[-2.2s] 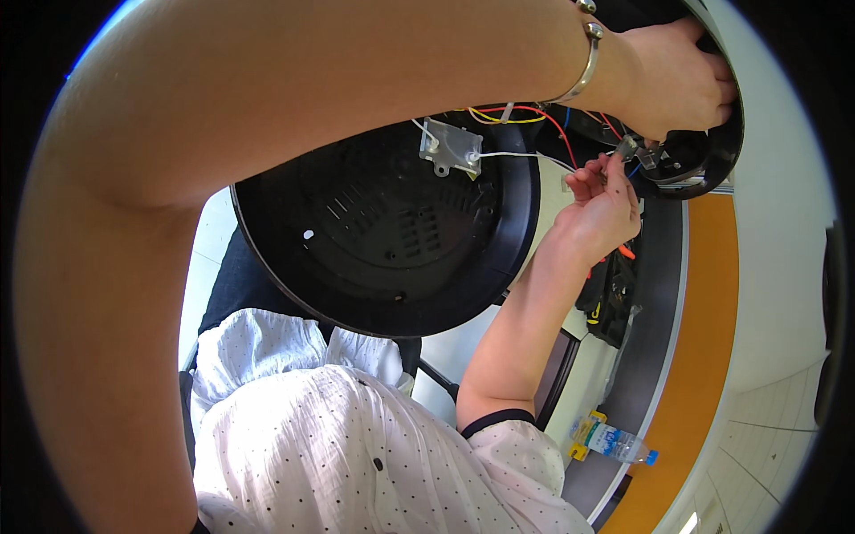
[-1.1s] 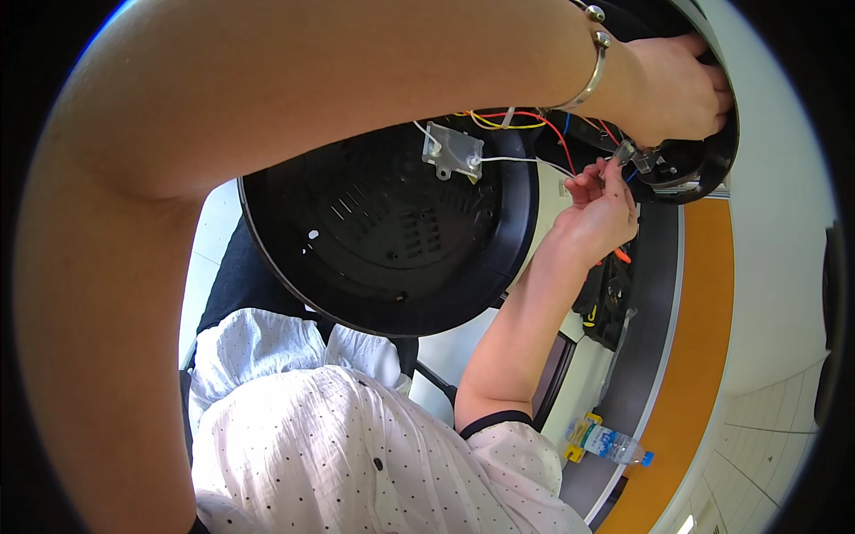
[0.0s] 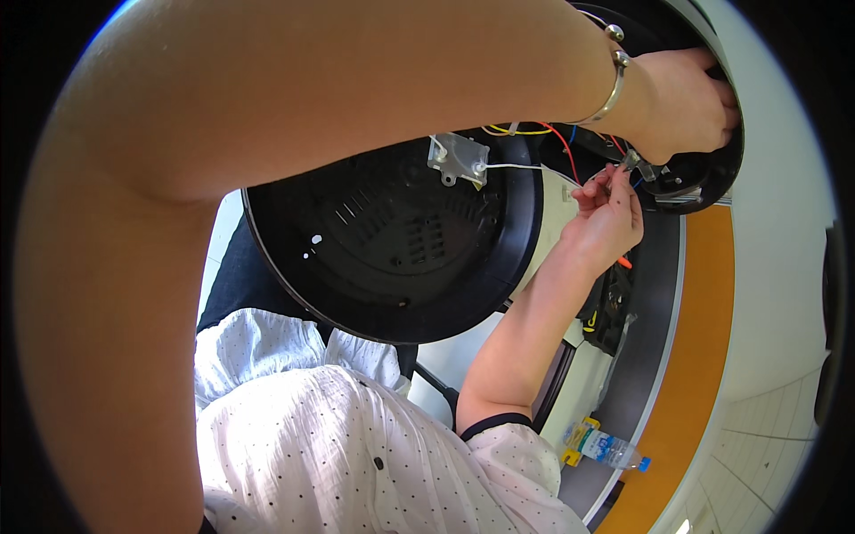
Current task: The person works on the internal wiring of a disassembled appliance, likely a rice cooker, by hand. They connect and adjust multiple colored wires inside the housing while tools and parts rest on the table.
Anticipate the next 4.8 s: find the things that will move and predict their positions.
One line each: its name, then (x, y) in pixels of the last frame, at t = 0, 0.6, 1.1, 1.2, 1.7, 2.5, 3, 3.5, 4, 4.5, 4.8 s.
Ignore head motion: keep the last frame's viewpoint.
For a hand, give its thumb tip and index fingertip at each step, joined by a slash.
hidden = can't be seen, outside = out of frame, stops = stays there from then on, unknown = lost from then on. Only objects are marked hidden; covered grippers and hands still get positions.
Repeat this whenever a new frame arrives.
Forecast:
dark rice cooker housing: hidden (659, 98) (657, 98) (658, 101) (659, 99) (658, 101) (657, 99) (657, 97) (658, 97) (641, 79) (632, 54)

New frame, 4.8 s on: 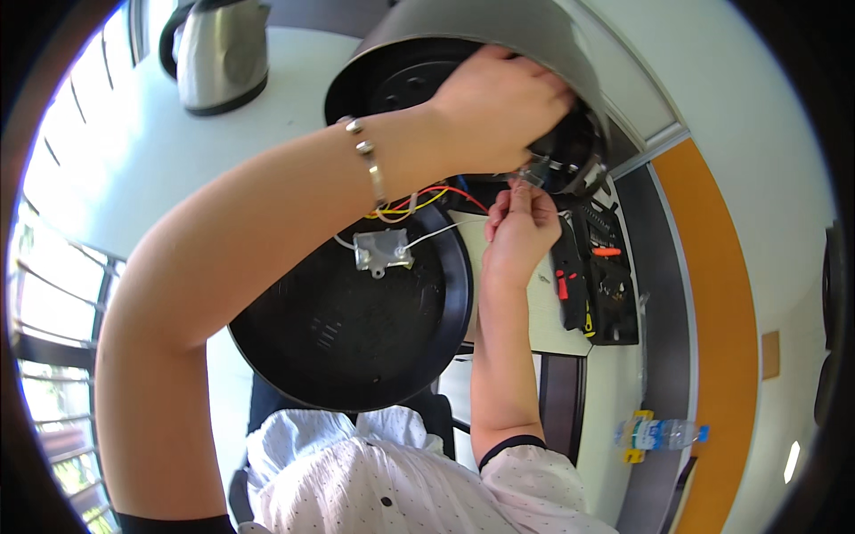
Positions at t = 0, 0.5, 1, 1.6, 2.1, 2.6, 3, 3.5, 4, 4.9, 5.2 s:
dark rice cooker housing: (474, 77) (495, 85) (512, 98) (507, 101) (514, 102) (527, 104) (517, 100) (522, 102) (518, 99) stops
white wire with clear-sleeved connector: (526, 178) (510, 173) (504, 168) (505, 173) (516, 187) stops
left hand: (515, 131)/(550, 100) (503, 138)/(526, 84) (494, 131)/(528, 70) (483, 127)/(530, 64) (487, 129)/(531, 65) (480, 128)/(530, 61) (477, 126)/(529, 60) (480, 129)/(530, 61) (476, 128)/(525, 60) (481, 125)/(541, 59) (481, 124)/(537, 59)
right hand: (521, 180)/(511, 187) (500, 176)/(487, 184) (496, 171)/(488, 177) (492, 187)/(489, 185) (589, 179)/(577, 163) (588, 146)/(566, 140) (572, 140)/(562, 128) (565, 161)/(566, 132) (536, 157)/(574, 138) (534, 169)/(577, 137) (535, 172)/(577, 136)

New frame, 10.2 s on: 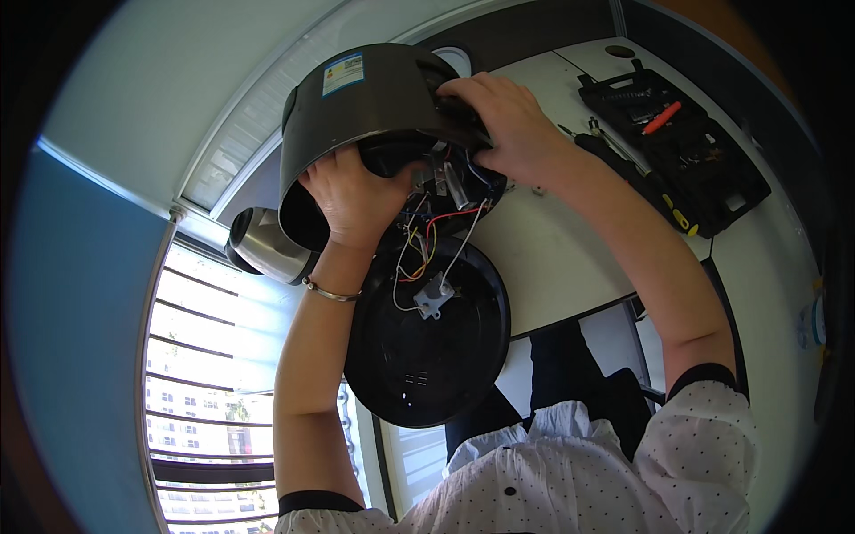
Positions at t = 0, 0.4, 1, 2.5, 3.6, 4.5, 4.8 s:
right hand: (482, 144)/(444, 93) (475, 154)/(450, 96) (475, 137)/(444, 95) (460, 156)/(461, 110) (455, 163)/(454, 119) stops

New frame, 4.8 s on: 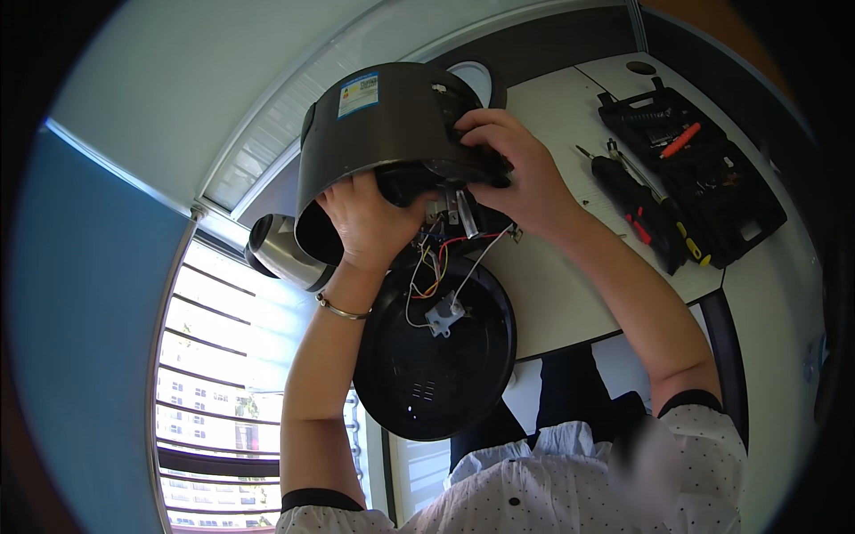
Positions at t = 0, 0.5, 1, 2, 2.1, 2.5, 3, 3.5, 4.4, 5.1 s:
dark rice cooker housing: (401, 158) (397, 160) (391, 166) (368, 174) (367, 174) (365, 175) (375, 168) (379, 167) (384, 164) (388, 163)
right hand: (475, 186)/(472, 147) (467, 179)/(468, 141) (468, 172)/(470, 136) (462, 169)/(468, 134) (462, 169)/(467, 135) (464, 170)/(468, 133) (467, 177)/(466, 139) (475, 176)/(472, 131) (481, 183)/(474, 139) (483, 185)/(471, 134)

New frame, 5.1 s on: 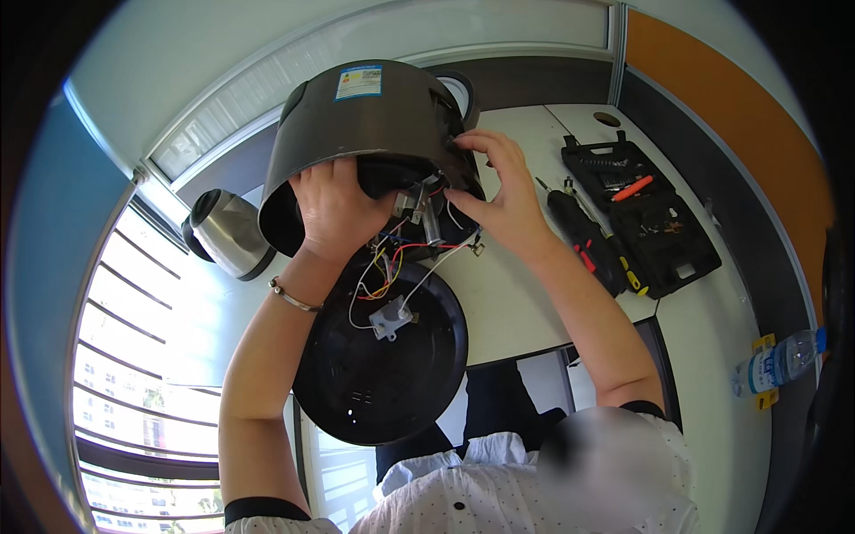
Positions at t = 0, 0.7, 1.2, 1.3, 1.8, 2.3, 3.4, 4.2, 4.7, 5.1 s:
dark rice cooker housing: (371, 156) (370, 156) (362, 159) (358, 157) (350, 156) (347, 162) (358, 181) stops
white wire with clear-sleeved connector: (430, 223) (430, 223) (430, 223) (430, 223) (447, 216) (446, 197) (443, 199) (455, 198) (452, 215) (444, 229)
left hand: (390, 185)/(357, 127) (395, 184)/(361, 127) (401, 183)/(369, 129) (401, 182)/(370, 129) (402, 180)/(374, 132) (409, 182)/(375, 119) (384, 169)/(374, 123) stops
right hand: (456, 196)/(461, 146) (463, 198)/(470, 150) (436, 245)/(449, 218) (432, 240)/(444, 214) (428, 216)/(444, 203) (443, 197)/(451, 198) (449, 198)/(452, 197) (473, 198)/(466, 191) (448, 213)/(444, 198) (470, 239)/(458, 236)

